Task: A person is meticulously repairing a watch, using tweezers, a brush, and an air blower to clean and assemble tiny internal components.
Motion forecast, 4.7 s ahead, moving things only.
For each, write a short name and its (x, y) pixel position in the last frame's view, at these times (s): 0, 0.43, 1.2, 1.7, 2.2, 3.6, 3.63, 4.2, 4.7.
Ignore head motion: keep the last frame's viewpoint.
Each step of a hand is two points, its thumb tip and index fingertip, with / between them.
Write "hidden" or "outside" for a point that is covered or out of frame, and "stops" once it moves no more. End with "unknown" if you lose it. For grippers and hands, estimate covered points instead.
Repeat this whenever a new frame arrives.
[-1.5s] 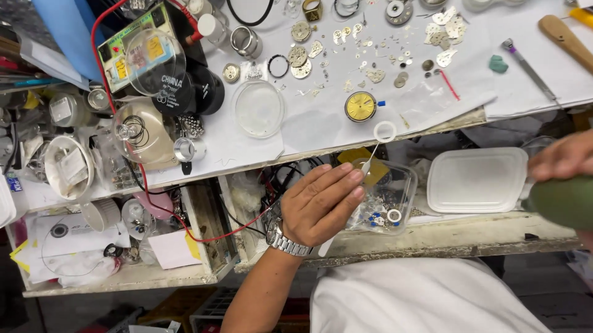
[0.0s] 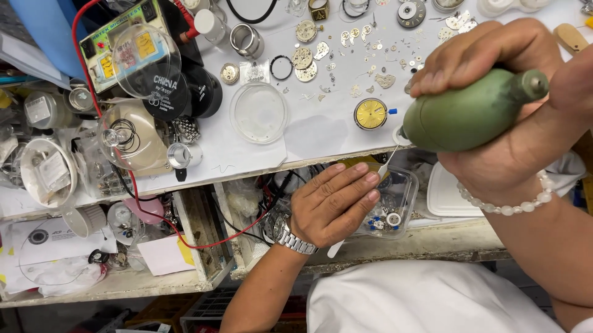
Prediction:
green rubber air blower: (463, 113) (468, 136) (512, 132) (512, 119) (538, 141) (504, 157) (500, 162) (508, 141) (504, 162)
metal tweezers: (380, 174) (385, 180) (384, 183) (393, 191) (326, 183) (337, 184) (337, 185) (337, 188) (339, 189)
white watch date ring: (401, 137) (405, 138) (411, 140) (419, 150) (396, 141) (406, 150) (406, 150) (409, 153) (412, 153)
left hand: (373, 193)/(377, 196) (381, 202)/(384, 203) (379, 201)/(383, 205) (386, 213)/(391, 215) (338, 180)/(334, 169) (345, 182)/(342, 173) (345, 182)/(343, 173) (349, 186)/(345, 177) (351, 188)/(347, 179)
right hand: (591, 57)/(469, 85) outside/(470, 118) outside/(508, 100) outside/(505, 82) outside/(530, 79) outside/(505, 121) outside/(502, 129) outside/(520, 102) outside/(495, 112)

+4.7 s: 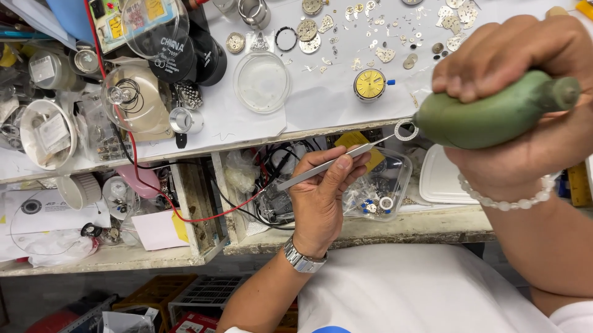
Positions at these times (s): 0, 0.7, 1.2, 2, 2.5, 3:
green rubber air blower: (486, 113) (488, 114) (507, 113) (511, 150) (477, 190) (487, 199)
metal tweezers: (334, 163) (336, 161) (335, 162) (324, 167) (255, 143) (309, 146)
white watch date ring: (406, 130) (407, 134) (405, 135) (395, 133) (322, 98) (406, 79)
left hand: (345, 162)/(342, 153) (345, 161)/(344, 153) (344, 161)/(343, 153) (335, 164)/(332, 155) (271, 135)/(266, 128) (334, 137)/(323, 125)
right hand: outside/(483, 74) (588, 71)/(499, 82) outside/(510, 72) (563, 137)/(497, 135) (449, 192)/(475, 184) (470, 157)/(489, 145)

